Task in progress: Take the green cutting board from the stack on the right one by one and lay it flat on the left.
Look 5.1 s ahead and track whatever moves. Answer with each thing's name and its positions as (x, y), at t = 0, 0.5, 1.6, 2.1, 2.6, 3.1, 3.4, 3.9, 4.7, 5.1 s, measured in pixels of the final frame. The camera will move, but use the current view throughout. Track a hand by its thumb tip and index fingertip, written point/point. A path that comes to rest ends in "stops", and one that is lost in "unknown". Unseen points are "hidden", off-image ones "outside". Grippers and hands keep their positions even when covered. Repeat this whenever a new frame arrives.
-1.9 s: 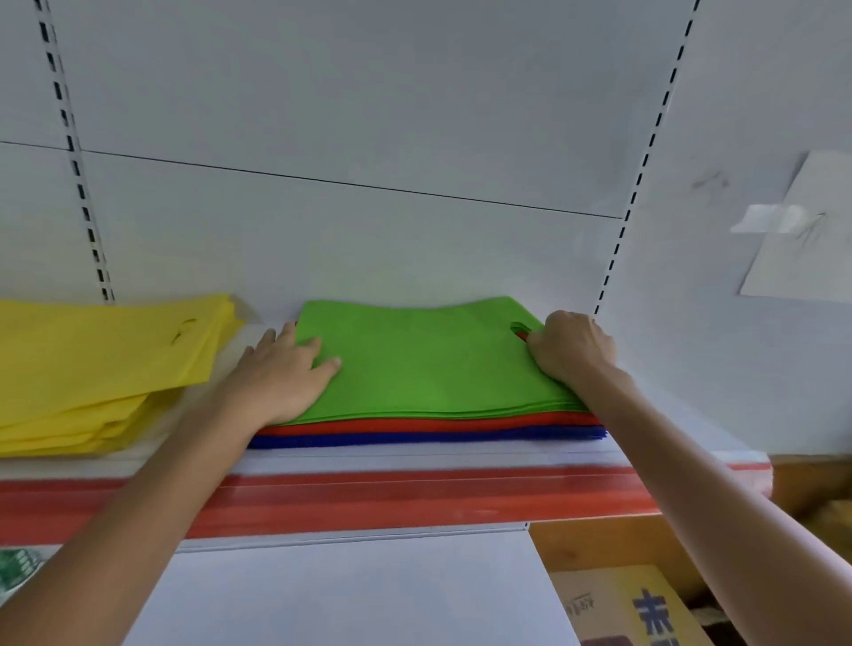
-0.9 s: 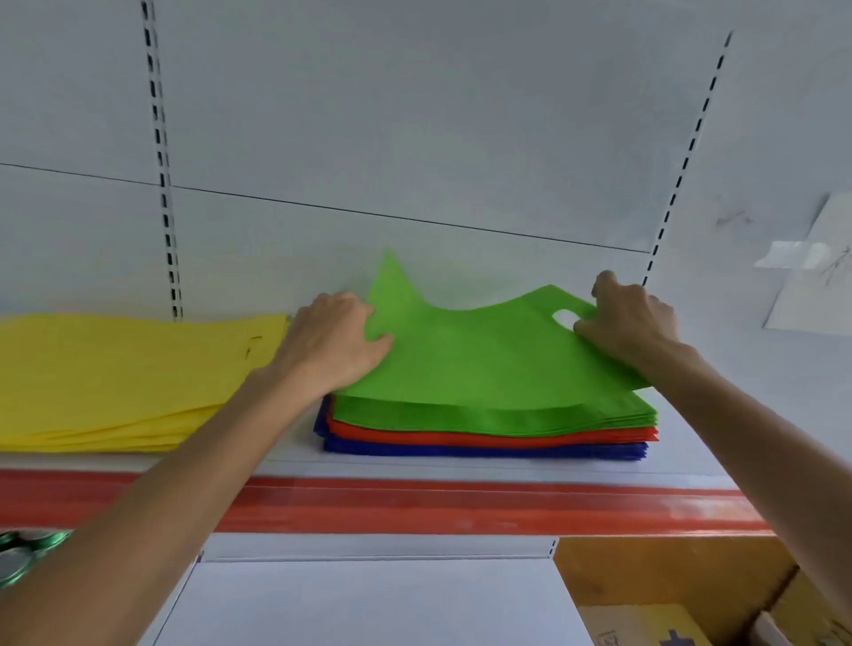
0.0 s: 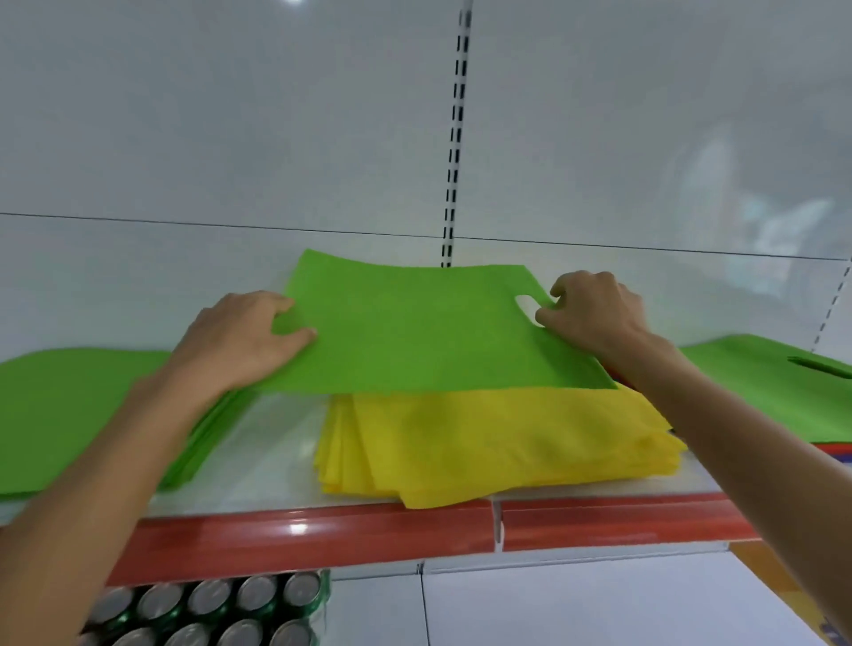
green flat bag with handle slot: (426, 328) (307, 346) (255, 412) (138, 389) stops
green flat bag with handle slot: (772, 384) (772, 384) (772, 384) (772, 384) (772, 384) (772, 384) (772, 384) (723, 387) (731, 387) (754, 365)
left hand: (318, 327)/(295, 294) (87, 358)/(69, 329) outside (205, 372)/(210, 345) (477, 357)/(451, 328) (648, 358)/(606, 338) (698, 365)/(646, 355) (682, 379)/(631, 374) (682, 383)/(644, 364) (705, 350)/(669, 315)
right hand: (538, 305)/(555, 296) (340, 305)/(354, 286) (173, 386)/(215, 382) (439, 344)/(458, 343) (651, 339)/(653, 330) (758, 338)/(754, 328) (822, 344)/(825, 340) (801, 352)/(823, 363) (810, 355)/(826, 347) (841, 326)/(835, 300)

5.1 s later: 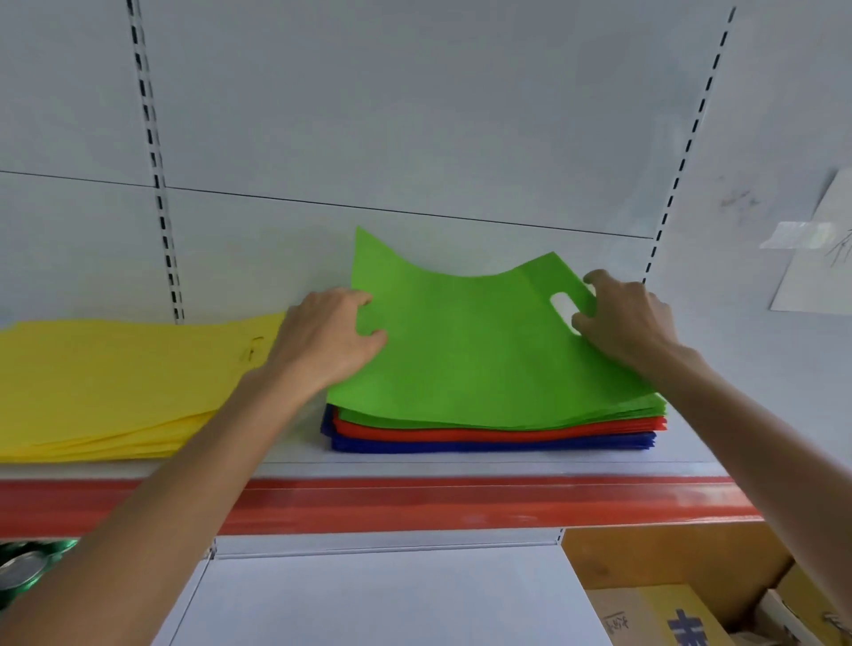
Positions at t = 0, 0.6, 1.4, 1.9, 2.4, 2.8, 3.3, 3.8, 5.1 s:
green flat bag with handle slot: (473, 346) (40, 329) outside outside outside stops
left hand: (384, 323)/(367, 281) outside outside outside outside outside (137, 340)/(170, 308) (391, 341)/(384, 309) (395, 371)/(373, 344)
right hand: (581, 308)/(588, 279) (224, 285)/(257, 266) outside outside outside (43, 296)/(111, 280) (354, 338)/(389, 321) (543, 314)/(553, 304) (565, 342)/(586, 323)

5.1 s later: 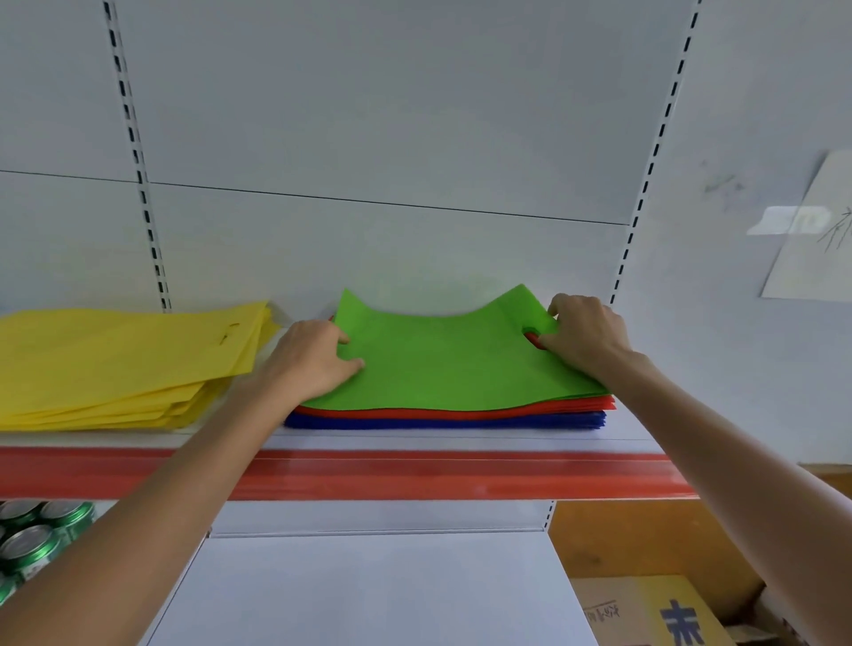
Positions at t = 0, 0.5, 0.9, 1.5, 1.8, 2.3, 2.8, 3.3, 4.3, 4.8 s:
green flat bag with handle slot: (446, 360) (445, 351) (413, 332) (157, 303) (44, 283) outside outside outside stops
left hand: (364, 356)/(346, 331) (350, 334)/(333, 301) (297, 302)/(286, 269) outside outside outside outside outside (58, 316)/(91, 281) (335, 325)/(310, 324)
right hand: (532, 329)/(554, 311) (545, 314)/(568, 305) (510, 306)/(517, 267) (222, 271)/(259, 252) (53, 235)/(98, 225) outside outside outside (303, 330)/(337, 295) (502, 322)/(517, 302)

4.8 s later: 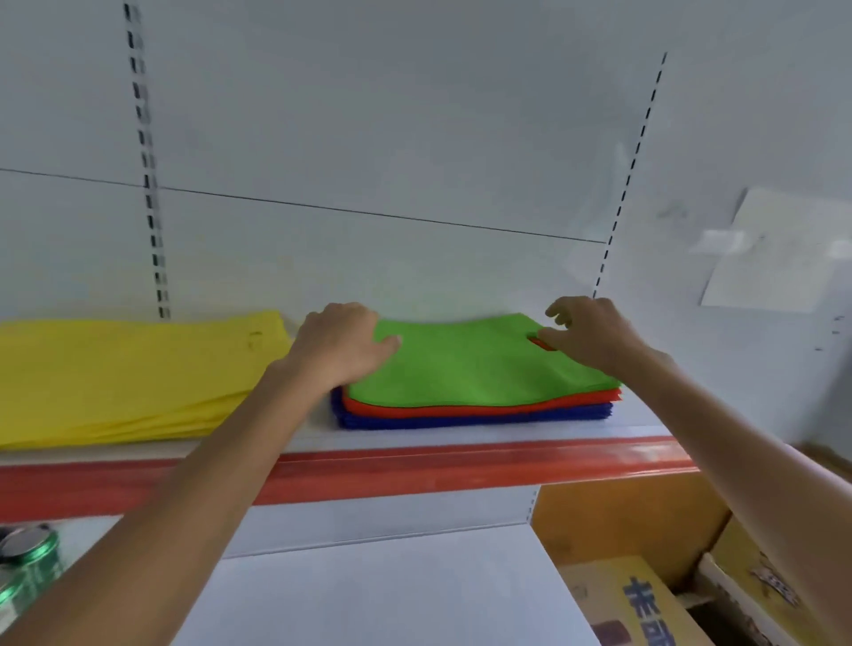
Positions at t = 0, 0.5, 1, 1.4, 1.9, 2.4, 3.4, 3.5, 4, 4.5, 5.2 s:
green flat bag with handle slot: (459, 362) (456, 369) (452, 370) (448, 368) (454, 370) (391, 317) (77, 321) (50, 330) (17, 362) (28, 385) outside
left hand: (397, 336)/(364, 336) (433, 371)/(405, 355) (431, 371)/(403, 357) (437, 370)/(402, 368) (418, 372)/(401, 344) (276, 295)/(260, 263) outside outside outside outside outside
right hand: (538, 332)/(546, 314) (552, 341)/(574, 348) (549, 339)/(577, 349) (552, 340)/(568, 329) (570, 338)/(568, 306) (495, 294)/(498, 259) outside outside outside outside outside

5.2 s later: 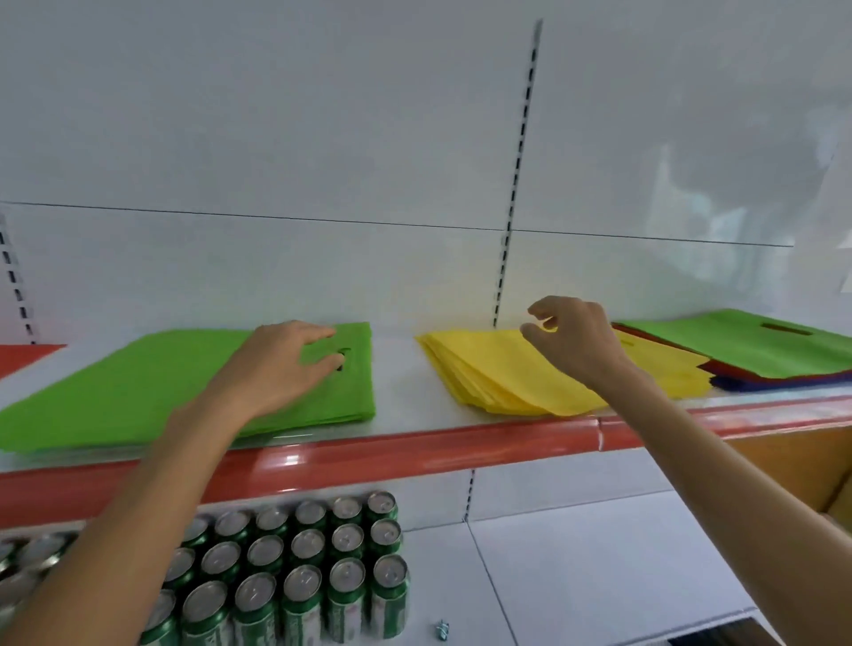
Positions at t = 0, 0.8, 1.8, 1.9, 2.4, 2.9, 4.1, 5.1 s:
green flat bag with handle slot: (745, 342) (745, 342) (693, 350) (690, 354) (679, 355) (665, 355) (496, 329) (309, 386)
left hand: (344, 354)/(337, 323) (702, 341)/(678, 315) (734, 347)/(680, 333) (735, 350)/(682, 337) (734, 355)/(698, 357) (746, 357)/(693, 342) (528, 317)/(495, 280) (157, 379)/(151, 353)
right hand: (524, 321)/(529, 305) (788, 333)/(786, 307) (809, 321)/(806, 320) (811, 321)/(806, 322) (805, 322)/(816, 325) (822, 323)/(823, 317) (660, 293)/(656, 272) (380, 345)/(396, 335)

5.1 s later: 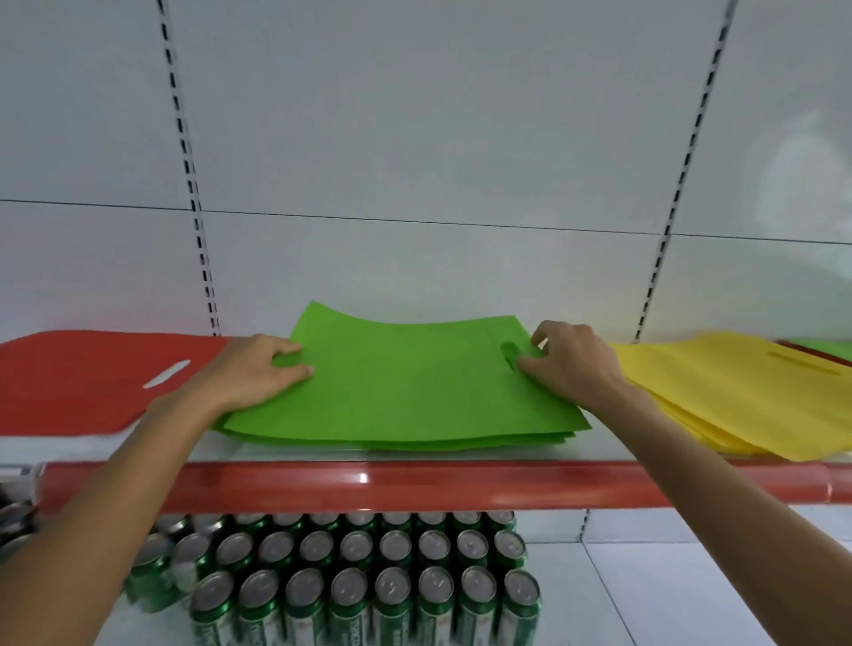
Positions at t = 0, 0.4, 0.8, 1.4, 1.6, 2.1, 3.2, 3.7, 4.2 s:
green flat bag with handle slot: (406, 380) (414, 387) (412, 387) (287, 358) (287, 358) (287, 358) hidden hidden hidden
green flat bag with handle slot: (823, 349) (823, 349) (823, 349) (823, 349) (823, 349) (823, 349) (819, 382) (828, 383) (838, 379)
left hand: (313, 370)/(302, 344) (297, 381)/(288, 353) (301, 382)/(302, 340) (475, 351)/(459, 317) (599, 375)/(568, 341) (807, 358)/(765, 332) outside outside outside
right hand: (520, 351)/(532, 341) (496, 363)/(517, 359) (498, 368)/(519, 364) (670, 329)/(678, 315) (786, 341)/(786, 323) outside outside outside outside

